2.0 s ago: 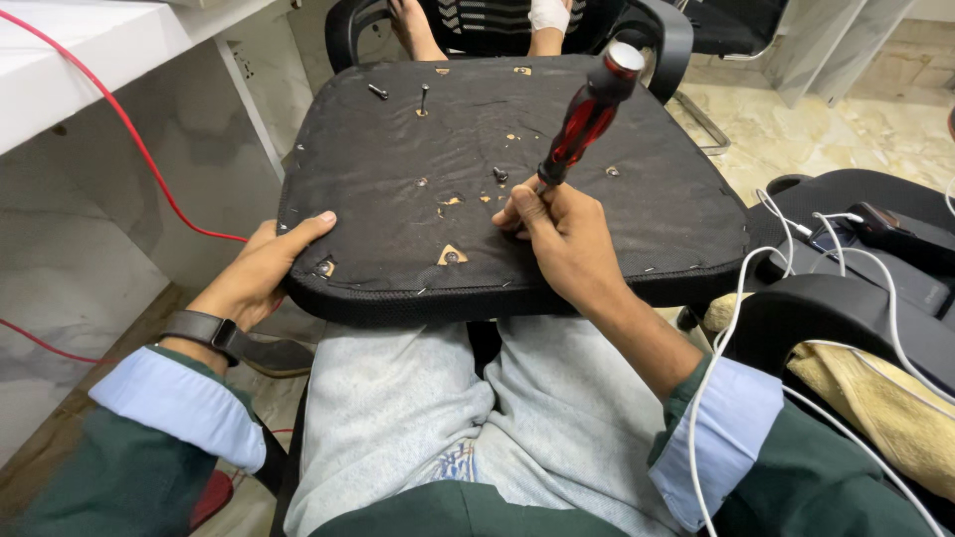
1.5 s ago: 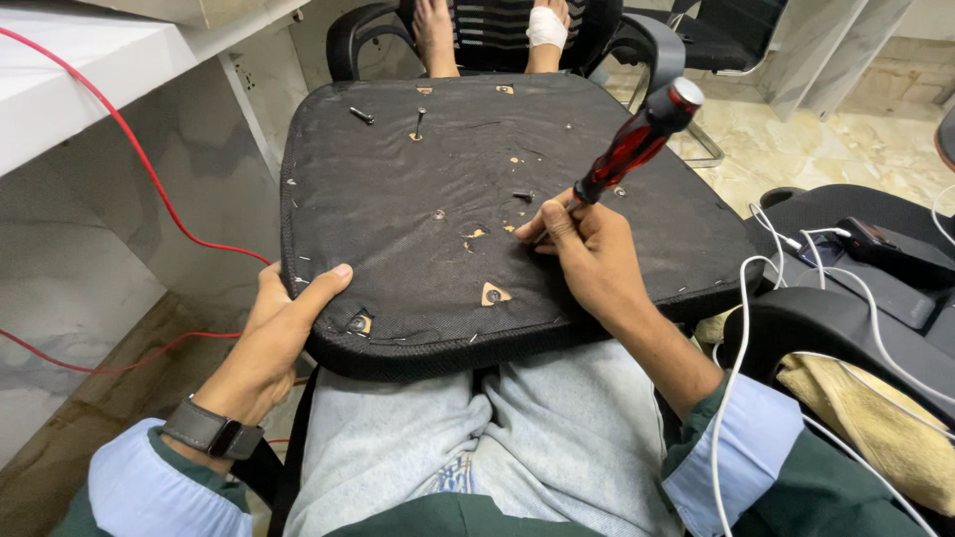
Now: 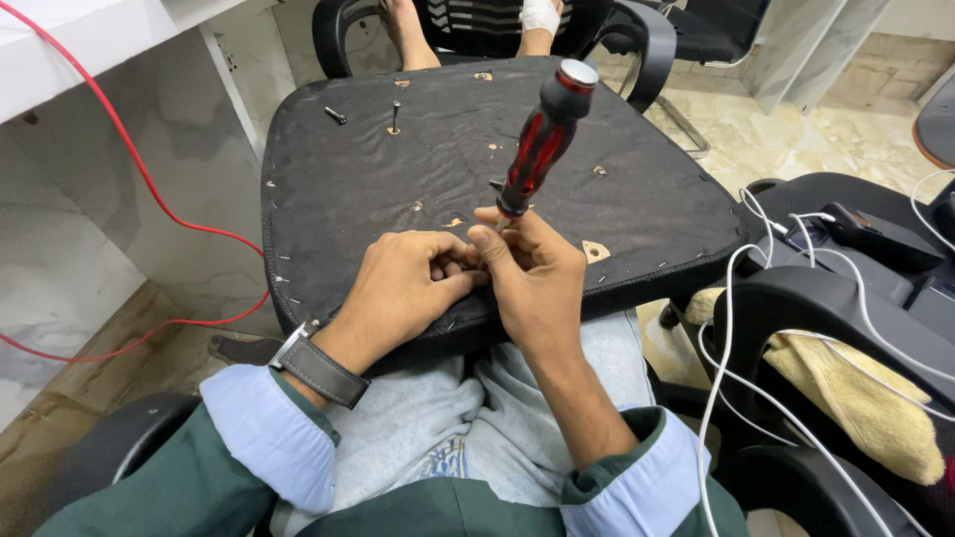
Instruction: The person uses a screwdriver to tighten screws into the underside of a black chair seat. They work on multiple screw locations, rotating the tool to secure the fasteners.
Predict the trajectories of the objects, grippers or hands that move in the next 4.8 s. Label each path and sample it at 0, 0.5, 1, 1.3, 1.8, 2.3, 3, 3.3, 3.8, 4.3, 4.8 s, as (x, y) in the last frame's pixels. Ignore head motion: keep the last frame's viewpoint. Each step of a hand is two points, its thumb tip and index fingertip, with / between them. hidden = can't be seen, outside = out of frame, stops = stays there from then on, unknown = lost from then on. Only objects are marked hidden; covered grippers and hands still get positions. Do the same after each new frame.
red and black screwdriver: (527, 172) (495, 155) (493, 166) (457, 168) (462, 165) (479, 165) (446, 172) (494, 175) (469, 158) stops
left hand: (478, 278)/(467, 264) (480, 284)/(462, 278) (479, 277)/(466, 260) (459, 271)/(455, 277) (459, 268)/(455, 267) (471, 264)/(467, 268) (484, 265)/(465, 268) (492, 274)/(474, 265) (474, 263)/(472, 267) (464, 277)/(465, 267) (464, 263)/(462, 259)
right hand: (476, 231)/(479, 217) (461, 145)/(456, 160) (440, 137)/(468, 195) (412, 161)/(440, 181) (427, 157)/(451, 177) (428, 156)/(460, 194) (395, 184)/(425, 198) (434, 120)/(452, 157) (437, 133)/(452, 166) (433, 168)/(439, 194) (455, 233)/(451, 193)

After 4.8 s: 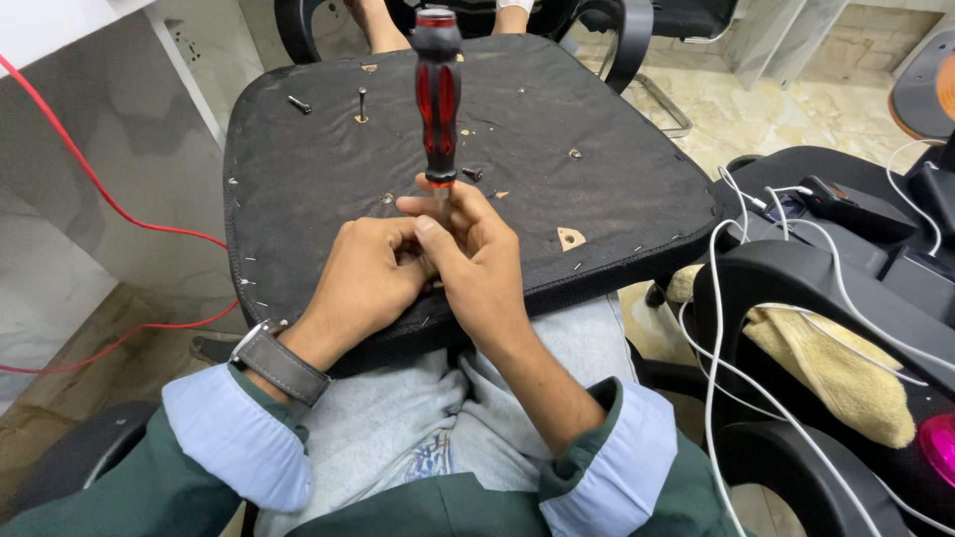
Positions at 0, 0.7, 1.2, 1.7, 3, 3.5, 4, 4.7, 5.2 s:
red and black screwdriver: (439, 146) (441, 148) (436, 147) (449, 151) (437, 165) (463, 155) (426, 148) (445, 150) (444, 165)
left hand: (437, 251)/(436, 247) (450, 251)/(444, 241) (442, 247)/(443, 234) (447, 252)/(445, 240) (455, 259)/(438, 249) (460, 257)/(458, 246) (450, 259)/(446, 256) (461, 259)/(447, 258) (469, 271)/(445, 267)
right hand: (424, 220)/(420, 179) (436, 213)/(448, 213) (442, 217)/(431, 207) (411, 198)/(424, 159) (389, 176)/(415, 188) (403, 162)/(454, 187) (393, 157)/(400, 187) (390, 105)/(400, 139) (425, 185)/(457, 175)

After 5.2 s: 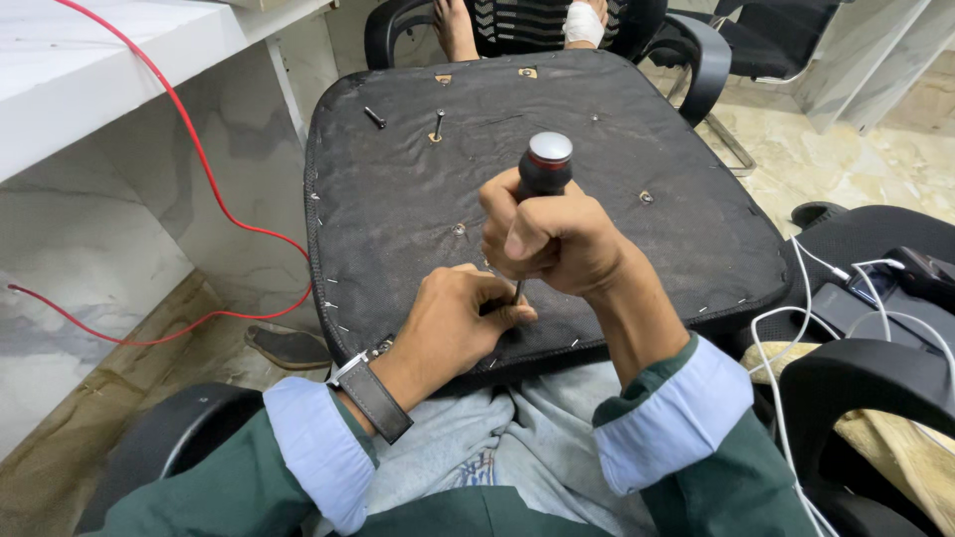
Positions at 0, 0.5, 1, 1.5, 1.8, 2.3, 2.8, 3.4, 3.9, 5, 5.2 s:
red and black screwdriver: (534, 221) (550, 205) (523, 203) (537, 216) (534, 213) (545, 207) (533, 223) (529, 229) (528, 217) (696, 209) (691, 206)
black padded chair seat: (531, 209) (531, 209) (531, 209) (531, 209) (531, 209) (531, 209) (531, 209) (531, 209) (531, 209) (508, 206) (510, 208)
left hand: (533, 314)/(509, 305) (519, 298)/(522, 293) (508, 288)/(517, 297) (511, 298)/(518, 300) (510, 296)/(518, 298) (512, 295)/(518, 295) (506, 305)/(515, 299) (501, 304)/(509, 303) (492, 299)/(501, 290) (413, 276)/(378, 276) (401, 283)/(362, 292)
right hand: (514, 239)/(546, 231) (509, 148)/(541, 195) (474, 170)/(499, 191) (498, 189)/(531, 219) (494, 187)/(522, 211) (498, 127)/(534, 183) (490, 180)/(499, 209) (495, 201)/(517, 229) (468, 220)/(507, 247) (666, 197)/(671, 231) (647, 194)/(661, 231)

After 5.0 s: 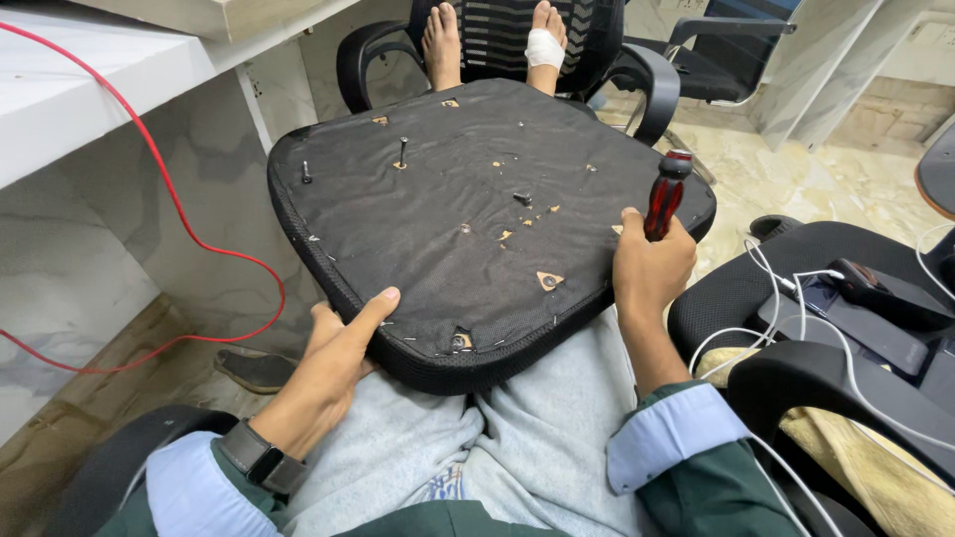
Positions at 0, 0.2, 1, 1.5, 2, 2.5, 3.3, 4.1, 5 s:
red and black screwdriver: (658, 221) (651, 218) (487, 214) (456, 219) (425, 252) (445, 235) (468, 256) (451, 239) (455, 235)
left hand: (390, 291)/(358, 292) (379, 297)/(341, 308) (437, 352)/(440, 336) (445, 342)/(435, 334) (443, 356)/(434, 338) (444, 343)/(429, 333) (451, 335)/(455, 344) (440, 331)/(449, 321) (442, 334)/(445, 320)
right hand: (630, 210)/(636, 241) (610, 208)/(625, 242) (442, 209)/(471, 254) (407, 208)/(427, 207) (374, 260)/(408, 279) (396, 212)/(427, 232) (408, 222)/(458, 236) (437, 298)/(434, 292) (443, 297)/(432, 300)

